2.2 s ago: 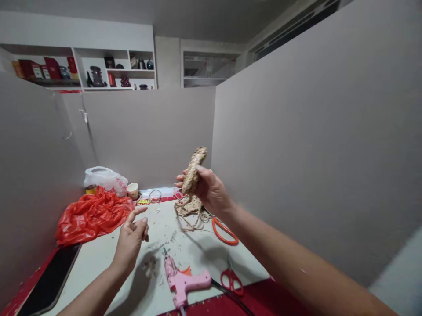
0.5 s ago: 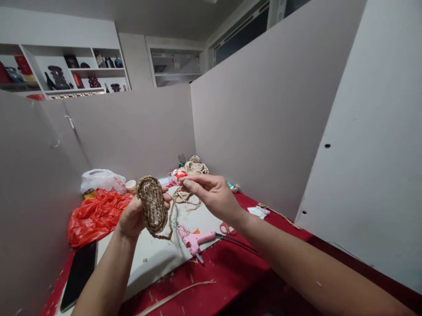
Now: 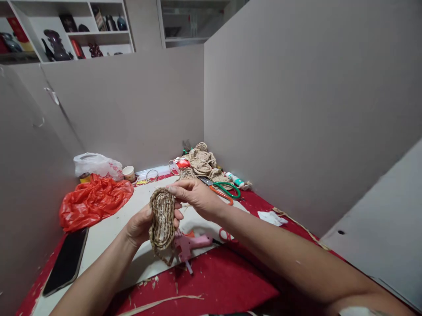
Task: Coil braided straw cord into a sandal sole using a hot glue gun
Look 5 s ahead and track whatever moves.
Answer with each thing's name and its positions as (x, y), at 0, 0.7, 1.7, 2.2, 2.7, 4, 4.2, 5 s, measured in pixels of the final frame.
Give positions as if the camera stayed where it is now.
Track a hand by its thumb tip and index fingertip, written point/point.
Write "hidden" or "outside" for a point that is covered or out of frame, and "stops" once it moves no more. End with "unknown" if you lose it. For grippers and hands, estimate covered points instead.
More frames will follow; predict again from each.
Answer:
coiled straw sandal sole with trailing cord: (162, 218) (169, 215) (171, 204) (167, 205) (177, 210) (179, 222) (180, 222) (177, 208)
left hand: (153, 211)/(176, 207) (159, 210)/(176, 211) (178, 208)/(173, 201) (170, 210)/(165, 199) (172, 201)/(168, 195) (177, 205)/(175, 208) (177, 204)/(176, 208) (136, 181)/(139, 204)
right hand: (168, 190)/(167, 202) (180, 194)/(173, 194) (181, 186)/(182, 200) (169, 202)/(181, 211) (177, 199)/(182, 206) (179, 220)/(190, 221) (179, 219)/(190, 220) (175, 208)/(190, 210)

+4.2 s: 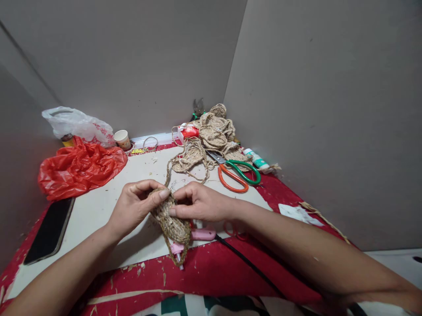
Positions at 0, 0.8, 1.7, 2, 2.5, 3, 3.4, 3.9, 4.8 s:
coiled straw sandal sole with trailing cord: (171, 218) (169, 198) (155, 172) (135, 164) (69, 142) (100, 151) (143, 173) (157, 182) (147, 178)
pink hot glue gun: (193, 236) (193, 236) (193, 236) (193, 236) (177, 230) (248, 171) (192, 175) (194, 173) (187, 189)
left hand: (169, 193)/(168, 196) (102, 158)/(109, 193) (161, 187)/(158, 177) (145, 174)/(140, 166) (94, 151)/(76, 140) (120, 163)/(109, 151) (155, 184)/(150, 172) (162, 185)/(162, 183) (151, 178)/(150, 180)
right hand: (171, 214)/(187, 215) (165, 200)/(187, 200) (172, 177)/(167, 192) (168, 185)/(170, 196) (190, 243)/(185, 227) (228, 197)/(213, 184) (171, 198)/(181, 197) (179, 192)/(185, 193) (177, 203)/(174, 208)

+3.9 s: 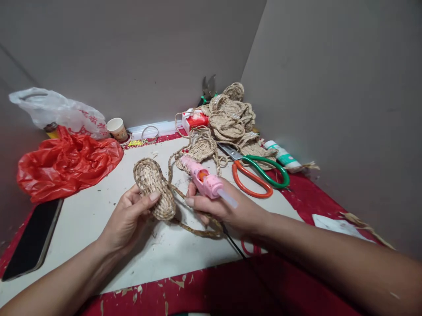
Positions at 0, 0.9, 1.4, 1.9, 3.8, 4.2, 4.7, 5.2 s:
coiled straw sandal sole with trailing cord: (154, 189) (141, 182) (150, 185) (154, 187) (152, 185) (150, 184) (149, 183) (144, 178)
pink hot glue gun: (204, 180) (196, 201) (198, 195) (199, 194) hidden (202, 202) (201, 203) (196, 229)
left hand: (161, 194)/(160, 189) (147, 182)/(146, 184) (149, 183)/(153, 182) (154, 186)/(159, 184) (149, 187)/(155, 182) (150, 185)/(154, 181) (149, 185)/(153, 180) (143, 180)/(146, 177)
right hand: (183, 205)/(191, 205) (181, 222)/(177, 225) (182, 207)/(176, 208) (183, 204)/(183, 213) unknown

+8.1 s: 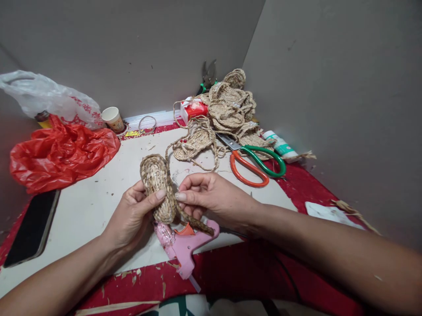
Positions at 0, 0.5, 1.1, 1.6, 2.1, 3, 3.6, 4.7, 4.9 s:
coiled straw sandal sole with trailing cord: (158, 189) (153, 183) (151, 178) (159, 146) (145, 170) (98, 153) (85, 182) (126, 207) (127, 208)
pink hot glue gun: (183, 246) (183, 246) (183, 246) (183, 246) (183, 246) (183, 246) (184, 259) (202, 227) (201, 229)
left hand: (169, 192)/(169, 186) (161, 187)/(158, 182) (161, 178)/(157, 175) (173, 145)/(164, 145) (164, 168)/(166, 153) (128, 146)/(121, 150) (108, 174)/(112, 173) (140, 201)/(145, 200) (142, 203)/(147, 203)
right hand: (172, 201)/(182, 198) (173, 208)/(175, 201) (171, 208)/(170, 190) (184, 173)/(185, 152) (179, 188)/(173, 164) (195, 191)/(183, 168) (207, 267)/(190, 254) (192, 238)/(198, 239) (189, 243)/(196, 239)

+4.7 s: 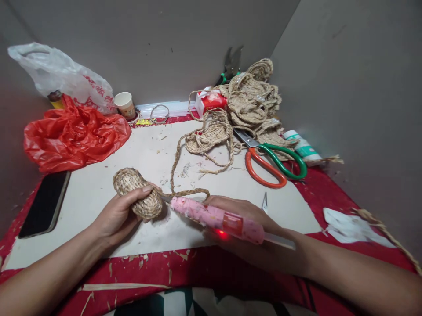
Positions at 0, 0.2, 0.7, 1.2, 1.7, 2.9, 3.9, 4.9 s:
coiled straw sandal sole with trailing cord: (138, 193) (139, 194) (140, 195) (140, 195) (139, 195) (139, 193) (141, 194) (103, 187)
pink hot glue gun: (218, 220) (215, 222) (213, 223) (215, 223) (216, 224) (217, 235) (215, 241) (198, 250)
left hand: (153, 189)/(156, 188) (155, 190)/(159, 191) (156, 192)/(161, 193) (154, 190)/(161, 192) (153, 189)/(159, 190) (153, 189)/(156, 187) (153, 190)/(155, 188) (124, 178)/(131, 177)
right hand: (206, 230)/(212, 232) (202, 234)/(209, 231) (201, 231)/(210, 233) (202, 231)/(208, 233) (203, 236)/(211, 236) (206, 244)/(223, 250) (208, 251)/(227, 256) (214, 245)/(207, 247)

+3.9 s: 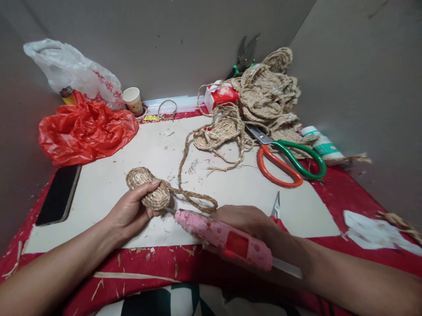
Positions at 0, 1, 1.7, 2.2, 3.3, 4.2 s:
coiled straw sandal sole with trailing cord: (148, 188) (113, 180) (21, 200) hidden (65, 155) hidden
pink hot glue gun: (223, 238) (205, 246) (207, 262) stops
left hand: (161, 185)/(162, 183) (133, 172)/(139, 171) (82, 186)/(96, 168) unknown
right hand: (216, 247)/(235, 253) (222, 242)/(214, 243) (166, 211)/(137, 167) (193, 212)/(153, 191) (187, 201)/(163, 171) (178, 197)/(174, 205)

